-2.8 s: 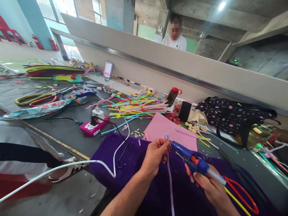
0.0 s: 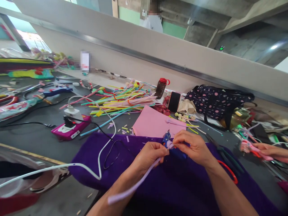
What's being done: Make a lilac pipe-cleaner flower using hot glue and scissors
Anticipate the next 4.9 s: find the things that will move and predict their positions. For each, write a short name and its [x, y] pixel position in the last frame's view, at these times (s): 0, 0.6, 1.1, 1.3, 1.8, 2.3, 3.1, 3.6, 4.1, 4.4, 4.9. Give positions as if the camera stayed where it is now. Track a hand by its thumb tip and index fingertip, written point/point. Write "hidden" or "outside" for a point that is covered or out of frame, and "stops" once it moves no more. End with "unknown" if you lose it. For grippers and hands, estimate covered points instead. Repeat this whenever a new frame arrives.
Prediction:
lilac pipe-cleaner flower with stem: [145, 176] [146, 177] [145, 179] [145, 179] [145, 179] [145, 180] [154, 172] [154, 172] [154, 173] [146, 173] [146, 173]
left hand: [169, 151]/[166, 157] [171, 155]/[168, 160] [171, 156]/[167, 160] [171, 156]/[168, 160] [171, 156]/[168, 159] [172, 155]/[168, 159] [170, 148]/[165, 151] [170, 147]/[164, 151] [168, 144]/[165, 152] [168, 146]/[167, 152] [169, 150]/[168, 156]
right hand: [177, 144]/[174, 146] [177, 148]/[174, 150] [177, 147]/[175, 148] [177, 148]/[175, 148] [177, 149]/[174, 151] [177, 149]/[173, 151] [173, 145]/[172, 148] [172, 146]/[172, 150] [174, 144]/[174, 148] [176, 147]/[173, 136] [177, 153]/[170, 141]

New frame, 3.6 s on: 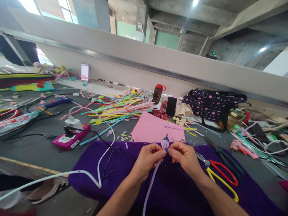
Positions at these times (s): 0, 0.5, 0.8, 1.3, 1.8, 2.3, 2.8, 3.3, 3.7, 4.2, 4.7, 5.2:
lilac pipe-cleaner flower with stem: [153, 177] [152, 178] [145, 178] [145, 178] [144, 181] [144, 181] [146, 178] [162, 177] [161, 176] [161, 176] [162, 176] [161, 174]
left hand: [167, 151]/[163, 156] [165, 148]/[163, 157] [165, 150]/[165, 157] [167, 154]/[166, 160] [169, 161]/[168, 166] [169, 162]/[168, 166] [165, 148]/[164, 153] [163, 147]/[164, 151] [162, 147]/[162, 152] [162, 148]/[161, 152] [164, 152]/[162, 151] [162, 150]/[163, 153]
right hand: [169, 150]/[170, 154] [171, 148]/[171, 152] [173, 151]/[170, 140] [174, 157]/[167, 146] [175, 165]/[168, 159] [173, 165]/[168, 160] [174, 146]/[172, 146] [162, 150]/[162, 157] [163, 151]/[162, 157] [161, 152]/[160, 159] [163, 154]/[162, 160] [164, 155]/[163, 160]

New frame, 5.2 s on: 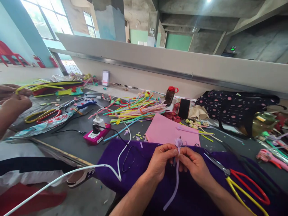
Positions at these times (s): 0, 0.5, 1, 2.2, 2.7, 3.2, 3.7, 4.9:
blue hot glue gun: [181, 143] [181, 143] [181, 143] [194, 153] [193, 153] stops
lilac pipe-cleaner flower with stem: [177, 174] [176, 174] [172, 170] [176, 171] [175, 171] [175, 172] [173, 171] [173, 170]
left hand: [178, 151]/[178, 153] [180, 153]/[179, 155] [171, 143]/[170, 147] [170, 142]/[169, 144] stops
right hand: [180, 156]/[179, 161] [179, 156]/[179, 161] [190, 150]/[189, 151] [197, 165]/[188, 166] [196, 166]/[190, 174] [195, 165]/[192, 174] [194, 166]/[193, 176] [194, 166]/[189, 172]

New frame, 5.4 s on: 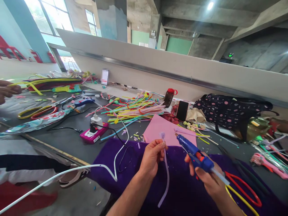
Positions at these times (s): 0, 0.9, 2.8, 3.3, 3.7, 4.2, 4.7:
blue hot glue gun: [194, 154] hidden hidden hidden hidden [182, 146] [182, 146]
lilac pipe-cleaner flower with stem: [167, 170] [161, 170] hidden hidden hidden [176, 182] [171, 181]
left hand: [165, 143]/[164, 146] [163, 151]/[163, 151] unknown
right hand: [193, 166]/[188, 161] [168, 146]/[167, 149] unknown

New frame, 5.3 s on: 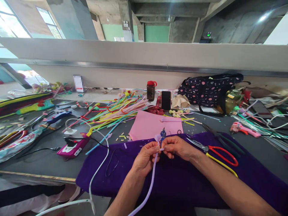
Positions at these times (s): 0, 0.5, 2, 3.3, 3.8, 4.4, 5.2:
lilac pipe-cleaner flower with stem: [153, 174] [154, 174] [150, 181] [145, 174] [144, 171] [143, 169] [143, 175]
left hand: [160, 147]/[158, 148] [161, 148]/[159, 149] [164, 152]/[163, 154] [166, 154]/[164, 156] [163, 151]/[160, 154] [160, 151]/[160, 153] [163, 153]/[163, 155]
right hand: [164, 149]/[163, 150] [164, 151]/[165, 153] [171, 145]/[169, 147] [169, 147]/[168, 148] [172, 142]/[166, 139] [168, 145]/[162, 142] [171, 152]/[163, 150]

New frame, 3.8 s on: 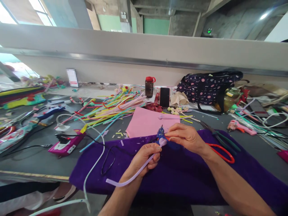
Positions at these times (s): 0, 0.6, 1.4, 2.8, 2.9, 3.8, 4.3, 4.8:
lilac pipe-cleaner flower with stem: [141, 170] [140, 168] [139, 173] [162, 170] [161, 169] [161, 165] [158, 164] [154, 169]
left hand: [161, 149]/[158, 152] [158, 149]/[158, 151] [161, 151]/[161, 152] [155, 142]/[158, 144] [155, 142]/[158, 144] [156, 145]/[155, 142] [153, 142]/[153, 144] [157, 144]/[156, 149]
right hand: [171, 140]/[165, 137] [166, 143]/[160, 140] [169, 150]/[160, 148] [156, 145]/[158, 150] [156, 144]/[159, 150] [157, 144]/[158, 147] [157, 144]/[156, 148] [159, 141]/[159, 140]

